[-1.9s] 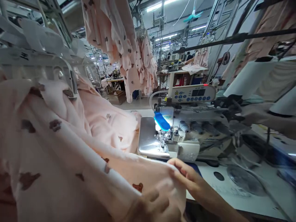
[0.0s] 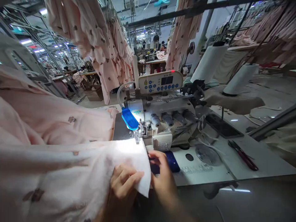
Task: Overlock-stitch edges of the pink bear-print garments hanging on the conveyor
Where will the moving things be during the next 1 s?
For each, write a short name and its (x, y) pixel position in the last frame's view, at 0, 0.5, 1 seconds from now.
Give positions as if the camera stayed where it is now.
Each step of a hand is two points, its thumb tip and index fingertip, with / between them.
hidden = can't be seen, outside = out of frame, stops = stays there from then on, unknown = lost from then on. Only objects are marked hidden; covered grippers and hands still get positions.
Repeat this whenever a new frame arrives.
pink bear-print garment: (62, 182) (59, 190) (56, 190)
left hand: (138, 180)/(144, 177) (140, 201)/(146, 195) (144, 201)/(144, 194)
right hand: (144, 171)/(146, 161) (147, 200)/(154, 213) (152, 199)/(147, 198)

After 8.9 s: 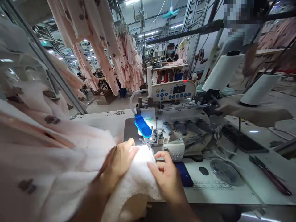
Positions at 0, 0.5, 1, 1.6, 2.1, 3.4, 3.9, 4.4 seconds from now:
pink bear-print garment: (62, 173) (63, 171) (70, 175) (72, 187) (70, 187) (82, 164) hidden hidden
left hand: (135, 146)/(133, 150) (139, 149)/(138, 153) (152, 191)/(157, 184) (150, 207)/(157, 204) (154, 212)/(157, 206) (137, 135)/(144, 135) unknown
right hand: (148, 160)/(153, 159) (154, 163)/(148, 159) (156, 180)/(158, 167) (155, 209)/(164, 221) (172, 210)/(161, 204) (164, 172)/(159, 167) unknown

